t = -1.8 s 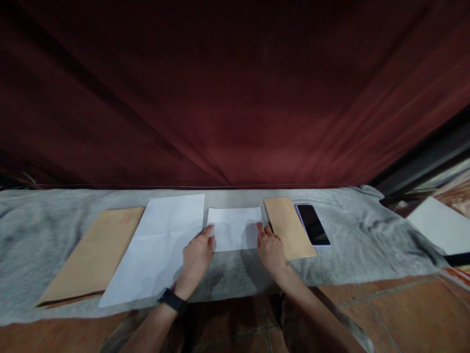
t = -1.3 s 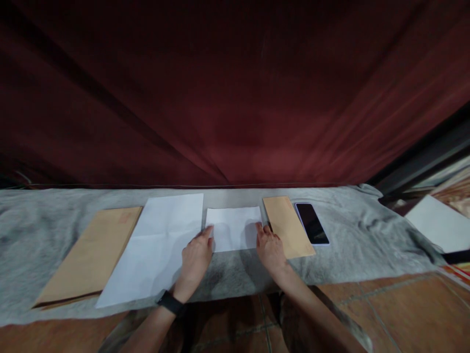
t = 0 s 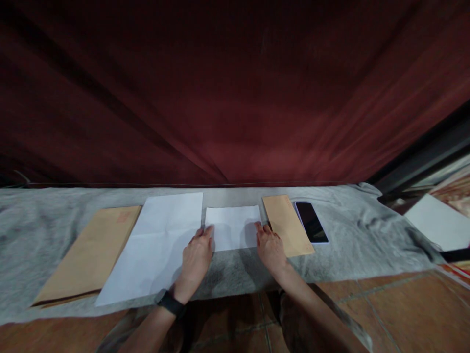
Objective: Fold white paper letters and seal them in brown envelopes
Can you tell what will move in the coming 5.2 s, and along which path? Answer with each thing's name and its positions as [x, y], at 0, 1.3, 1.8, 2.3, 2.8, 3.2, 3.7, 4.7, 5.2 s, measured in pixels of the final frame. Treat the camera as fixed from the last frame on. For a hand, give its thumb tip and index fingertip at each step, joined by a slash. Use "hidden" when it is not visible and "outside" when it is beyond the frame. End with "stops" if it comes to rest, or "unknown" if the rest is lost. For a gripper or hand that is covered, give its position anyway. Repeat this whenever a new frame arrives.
left hand: [208, 239]/[211, 229] [235, 251]/[237, 233] [230, 250]/[229, 231] [238, 228]/[237, 211] [232, 225]/[226, 210] [232, 231]/[221, 216] [227, 234]/[224, 218] [235, 223]/[233, 210] [230, 227]/[222, 212]
right hand: [262, 235]/[257, 226] [234, 229]/[232, 218] [236, 230]/[237, 216] [245, 229]/[242, 215] [245, 229]/[246, 215] [247, 230]/[249, 215] [230, 225]/[229, 213] [243, 223]/[243, 210] [243, 224]/[245, 210]

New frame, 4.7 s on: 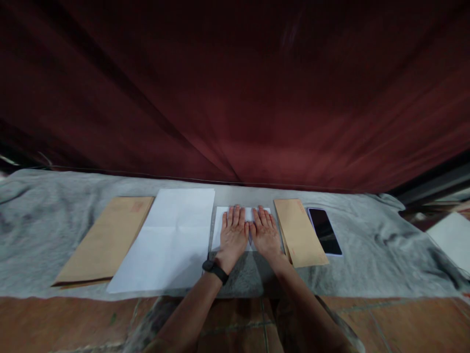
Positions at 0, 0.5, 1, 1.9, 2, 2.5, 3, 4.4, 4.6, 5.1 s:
left hand: [246, 224]/[243, 210] [240, 227]/[232, 211] [237, 232]/[229, 215] [247, 259]/[243, 236] [249, 262]/[247, 238] [251, 264]/[250, 241] [252, 263]/[253, 242] unknown
right hand: [253, 225]/[254, 211] [253, 226]/[256, 211] [253, 226]/[256, 211] [253, 225]/[256, 211] [253, 225]/[256, 211] [252, 222]/[252, 210] [251, 215]/[251, 206] [263, 232]/[264, 224] [261, 235]/[258, 224] [242, 240]/[239, 224]

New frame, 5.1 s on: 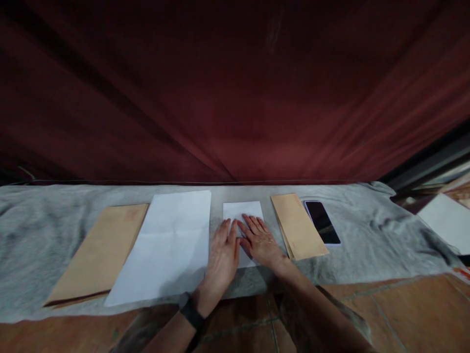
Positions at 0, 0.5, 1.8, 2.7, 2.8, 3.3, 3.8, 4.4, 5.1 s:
left hand: [235, 240]/[235, 224] [252, 264]/[249, 243] [251, 270]/[253, 249] [216, 258]/[236, 238] [215, 260]/[236, 239] [228, 244]/[231, 247] [228, 242]/[218, 251] [223, 230]/[226, 236] [223, 226]/[223, 228]
right hand: [242, 239]/[238, 223] [240, 233]/[234, 221] [250, 222]/[247, 208] [266, 276]/[253, 248] [262, 276]/[249, 251] [267, 246]/[257, 241] [264, 240]/[261, 241] [264, 231]/[264, 232] [263, 222]/[263, 225]

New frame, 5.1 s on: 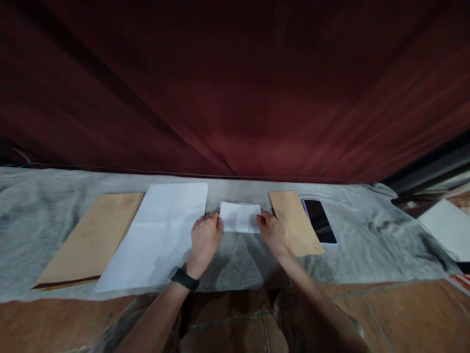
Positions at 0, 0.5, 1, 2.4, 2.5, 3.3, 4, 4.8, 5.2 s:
left hand: [217, 219]/[218, 221] [218, 219]/[218, 221] [217, 219]/[217, 221] [218, 217]/[216, 215] [219, 217]/[217, 215] [233, 225]/[230, 210] [230, 228]/[231, 210] [231, 236]/[221, 219] [243, 253]/[230, 230]
right hand: [259, 218]/[259, 220] [259, 217]/[260, 219] [260, 215]/[261, 219] [259, 214]/[263, 216] [259, 214]/[262, 216] [258, 214]/[262, 214] [232, 224]/[231, 210] [245, 220]/[254, 205] [247, 220]/[256, 205]

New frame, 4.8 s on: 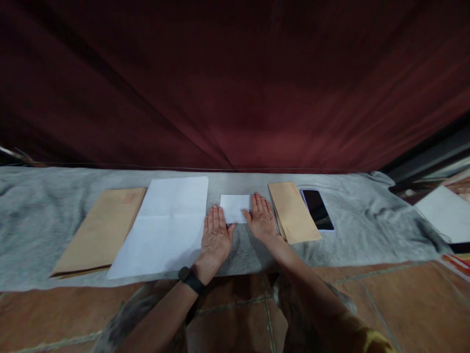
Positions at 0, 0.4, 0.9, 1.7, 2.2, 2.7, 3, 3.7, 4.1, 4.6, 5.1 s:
folded white paper letter: [239, 209] [238, 208] [239, 208] [239, 208] [240, 208] [241, 200] [228, 197] [241, 211] [238, 215] stops
left hand: [232, 225]/[221, 210] [244, 241]/[231, 220] [242, 239]/[229, 218] [241, 242]/[231, 223] [225, 228]/[232, 216] [224, 213]/[229, 210] [227, 209]/[229, 204] [224, 212]/[219, 213] [229, 224]/[221, 227] [235, 228]/[235, 218] [243, 224]/[236, 207]
right hand: [245, 211]/[253, 196] [247, 210]/[255, 196] [248, 211]/[254, 197] [241, 222]/[241, 206] [251, 224]/[246, 213] [259, 207]/[254, 195] [255, 206]/[252, 202] [259, 209]/[260, 210] [252, 209]/[250, 196] [236, 228]/[234, 212] [247, 222]/[247, 207]

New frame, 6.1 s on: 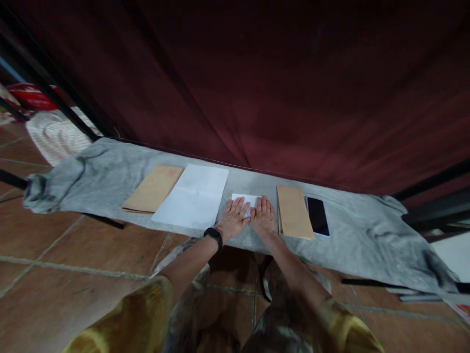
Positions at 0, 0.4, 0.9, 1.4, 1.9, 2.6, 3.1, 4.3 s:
left hand: [248, 219]/[249, 205] [249, 221]/[250, 206] [248, 223]/[245, 205] [246, 213]/[245, 199] [241, 217]/[246, 207] [249, 217]/[254, 202] [250, 214]/[250, 200] [241, 210]/[243, 196]
right hand: [253, 209]/[259, 199] [254, 211]/[261, 200] [253, 211]/[261, 200] [254, 211]/[261, 201] [253, 206]/[258, 197] [251, 213]/[252, 199] [255, 210]/[260, 199] [245, 209]/[248, 199]

